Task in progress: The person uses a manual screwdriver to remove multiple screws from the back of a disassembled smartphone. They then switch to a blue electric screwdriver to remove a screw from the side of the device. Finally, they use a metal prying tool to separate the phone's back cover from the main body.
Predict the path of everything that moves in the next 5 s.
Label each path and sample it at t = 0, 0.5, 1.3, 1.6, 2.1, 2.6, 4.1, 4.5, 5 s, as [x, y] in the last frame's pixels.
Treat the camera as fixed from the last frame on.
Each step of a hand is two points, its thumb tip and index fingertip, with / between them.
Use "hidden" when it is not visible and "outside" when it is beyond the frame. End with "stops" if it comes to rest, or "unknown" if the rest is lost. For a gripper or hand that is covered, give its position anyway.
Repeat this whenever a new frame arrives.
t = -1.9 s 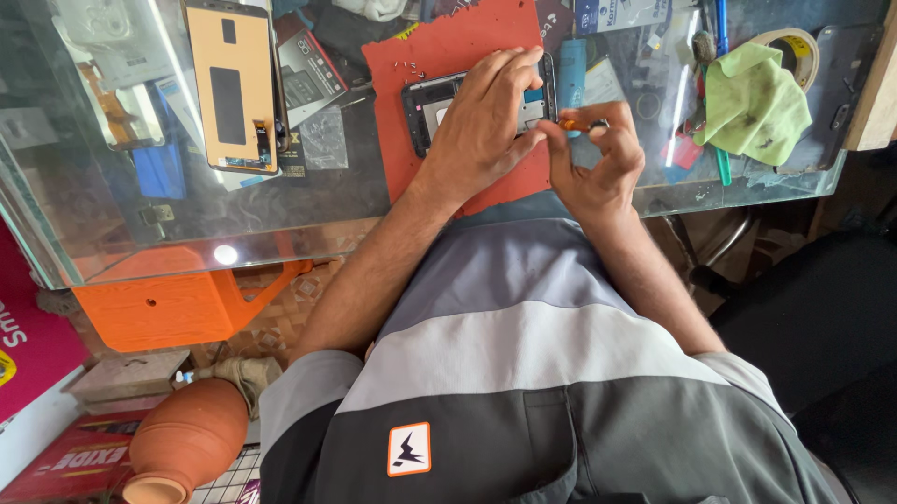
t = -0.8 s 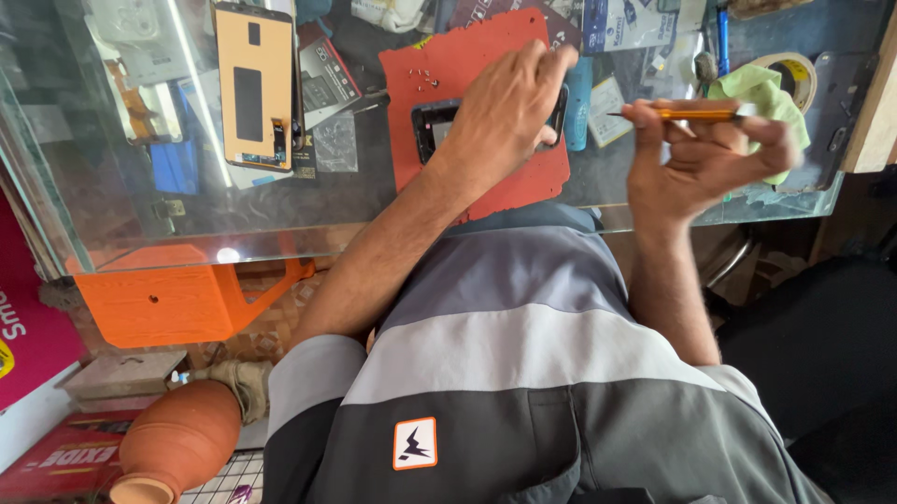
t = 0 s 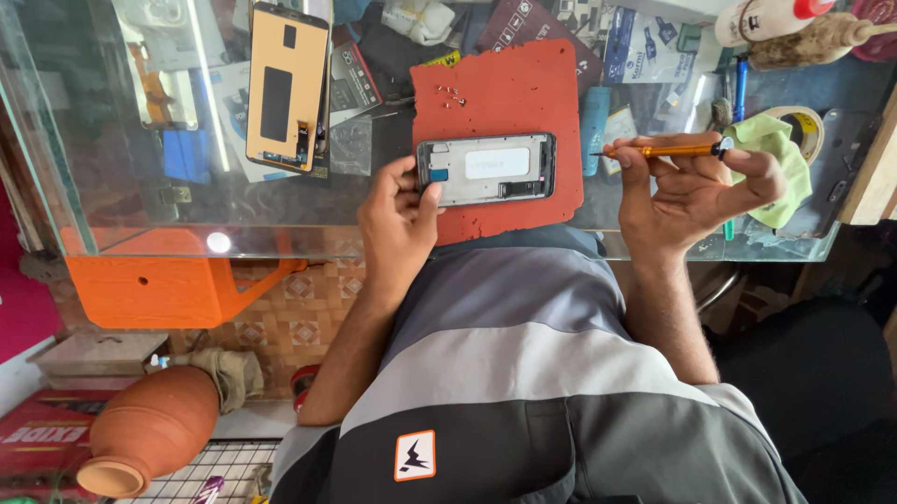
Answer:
orange precision screwdriver: [670, 148] [636, 167] [629, 205] [608, 212] [590, 199] [585, 133] [593, 137] [580, 135] [579, 132]
left hand: [438, 183]/[419, 160] [454, 93]/[446, 84] [523, 184]/[499, 163] [534, 193]/[506, 163] [538, 178]/[515, 149] [521, 146]/[545, 104] [553, 194]/[541, 140] [549, 195]/[541, 140] [537, 199]/[540, 144]
right hand: [627, 147]/[724, 149] [605, 166]/[679, 169] [599, 202]/[675, 218] [576, 206]/[652, 225] [571, 192]/[621, 216] [578, 136]/[612, 143] [557, 130]/[624, 134] [568, 139]/[603, 138] [558, 122]/[602, 127]

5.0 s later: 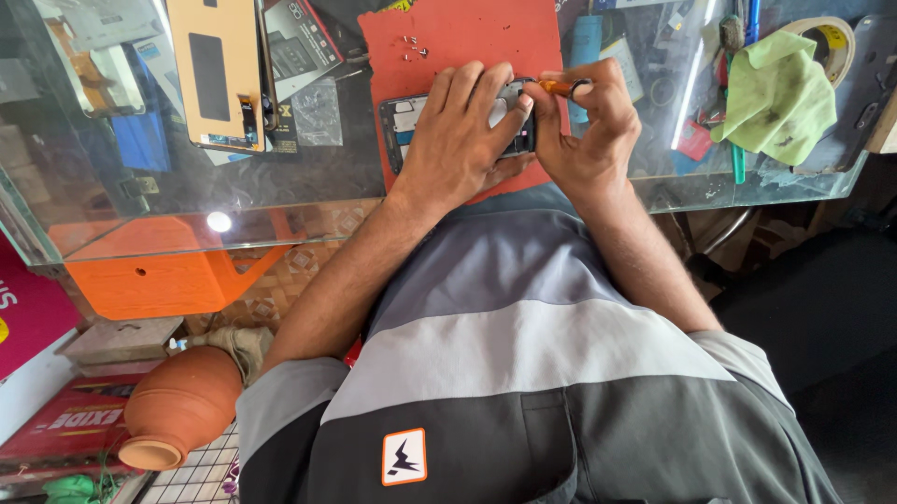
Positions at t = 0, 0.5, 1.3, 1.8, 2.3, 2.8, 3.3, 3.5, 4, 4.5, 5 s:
disassembled smartphone body: [458, 127] [463, 127] [464, 118] [455, 134] [509, 118] [514, 131] [490, 138] [481, 137] [471, 131] stops
orange precision screwdriver: [561, 87] [562, 78] [708, 50] [681, 85] [580, 106] [571, 82] [569, 92] [581, 104] [621, 103] [625, 150] [578, 181]
tiny screw: hidden hidden hidden hidden hidden hidden hidden hidden hidden [462, 138] [504, 164]
left hand: [524, 165]/[520, 103] [533, 158]/[532, 105] [507, 171]/[473, 90] [516, 167]/[498, 69] [540, 140]/[506, 73] [514, 100]/[514, 94] [508, 77]/[510, 61] [399, 29]/[402, 15] [411, 53]/[402, 50] [457, 137]/[425, 120] [506, 168]/[479, 150]
right hand: [537, 76]/[585, 79] [551, 92]/[589, 80] [661, 36]/[786, 49] [650, 96]/[725, 73] [547, 109]/[563, 94] [529, 108]/[548, 96] [542, 102]/[549, 91] [556, 102]/[567, 97] [608, 112]/[627, 93] [599, 146]/[689, 144] [551, 174]/[619, 189]

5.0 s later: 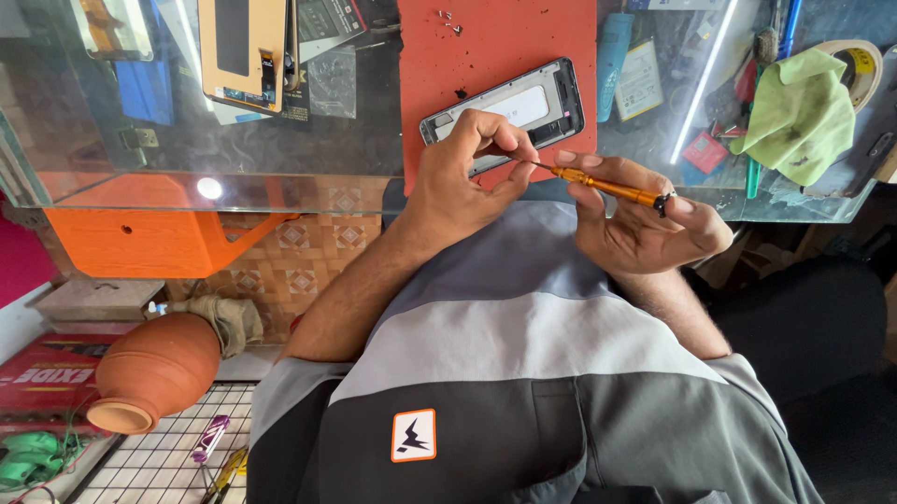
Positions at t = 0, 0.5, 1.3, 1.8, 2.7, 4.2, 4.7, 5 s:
orange precision screwdriver: [607, 186] [576, 184] [538, 86] [539, 80] [543, 82] [592, 169] [598, 151] [611, 141]
tiny screw: hidden hidden hidden hidden [473, 110] [528, 157] hidden hidden
left hand: [529, 165]/[507, 144] [524, 145]/[503, 127] [459, 94]/[476, 58] [449, 33]/[439, 26] [477, 115]/[459, 110] [523, 158]/[501, 128] [558, 152]/[546, 97] [529, 149]/[564, 101]
right hand: [577, 176]/[652, 198] [555, 173]/[561, 160] [521, 97]/[571, 84] [504, 82]/[562, 60] [526, 85]/[579, 73] [559, 169]/[649, 179] [586, 146]/[632, 163] [603, 142]/[647, 147]

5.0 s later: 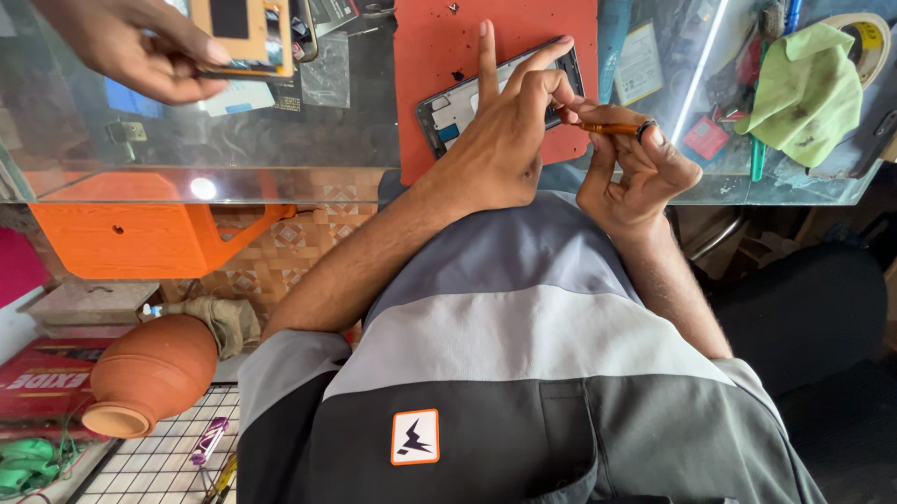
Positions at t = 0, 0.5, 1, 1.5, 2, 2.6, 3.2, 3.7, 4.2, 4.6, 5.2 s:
orange precision screwdriver: [610, 127] [607, 124] [601, 123] [598, 119] [607, 123] [605, 129] [626, 112] [629, 106] [577, 138] [526, 167] [504, 171]
tiny screw: hidden hidden hidden hidden hidden hidden hidden hidden [437, 99] [476, 156] [472, 154]
left hand: [526, 138]/[561, 88] [529, 133]/[556, 96] [551, 146]/[548, 79] [550, 142]/[546, 87] [554, 141]/[545, 91] [551, 148]/[546, 97] outside outside [429, 105]/[399, 90] [471, 158]/[428, 132] [469, 157]/[426, 131]
right hand: [601, 129]/[647, 131] [600, 125]/[640, 129] [582, 123]/[625, 119] [582, 131]/[633, 119] [565, 136]/[632, 128] [580, 122]/[667, 128] [591, 119]/[655, 113] [593, 117]/[664, 108] [543, 144]/[629, 132] [501, 167]/[578, 165] [479, 174]/[537, 178]

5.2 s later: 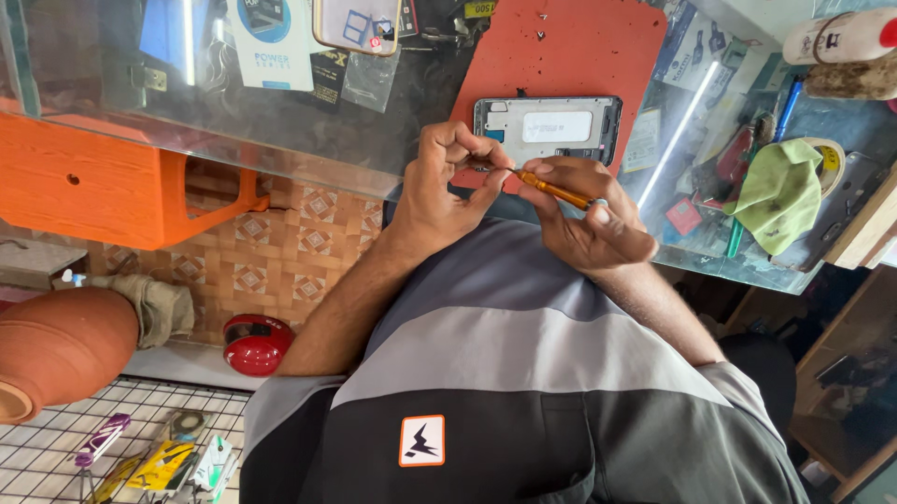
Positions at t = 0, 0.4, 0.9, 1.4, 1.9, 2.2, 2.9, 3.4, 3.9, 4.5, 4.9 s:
orange precision screwdriver: [559, 192] [513, 128] [512, 121] [499, 115] [506, 117] [497, 123] [508, 120] [672, 140] [681, 145] [587, 175] [581, 178]
left hand: [502, 172]/[471, 139] [474, 135]/[463, 101] [458, 136]/[468, 99] [512, 173]/[466, 90] [515, 170]/[461, 91] [508, 170]/[464, 96] [484, 152]/[464, 87] [542, 16]/[543, 1] unknown
right hand: [522, 190]/[604, 205] [512, 130]/[535, 125] [512, 125]/[535, 114] [478, 141]/[517, 108] [477, 125]/[527, 102] [478, 142]/[517, 123] [495, 132]/[536, 113] [646, 141]/[715, 143] [657, 147]/[730, 154] [566, 175]/[662, 167] [560, 177]/[642, 184]

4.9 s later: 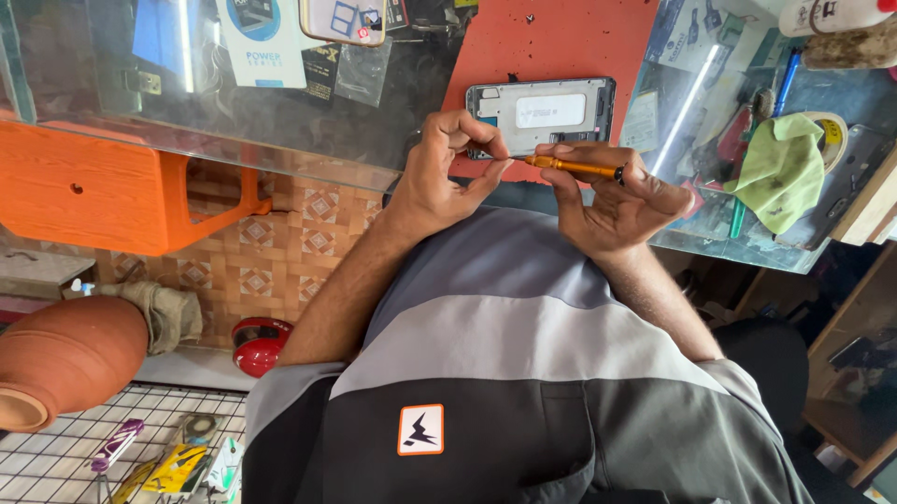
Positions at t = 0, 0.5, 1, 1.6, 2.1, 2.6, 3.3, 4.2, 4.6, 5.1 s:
orange precision screwdriver: [572, 167] [551, 172] [537, 154] [535, 162] [531, 167] [525, 153] [520, 158] [523, 153] [566, 139] [612, 149]
left hand: [504, 164]/[477, 128] [504, 164]/[482, 132] [507, 163]/[491, 118] [485, 159]/[493, 122] unknown
right hand: [551, 167]/[632, 170] [535, 173]/[589, 179] [538, 156]/[568, 152] [525, 158]/[557, 153] [513, 166]/[541, 156] [504, 162]/[538, 149] [515, 159]/[531, 154] [521, 148]/[548, 135] [540, 145]/[610, 128] [583, 148]/[680, 153]

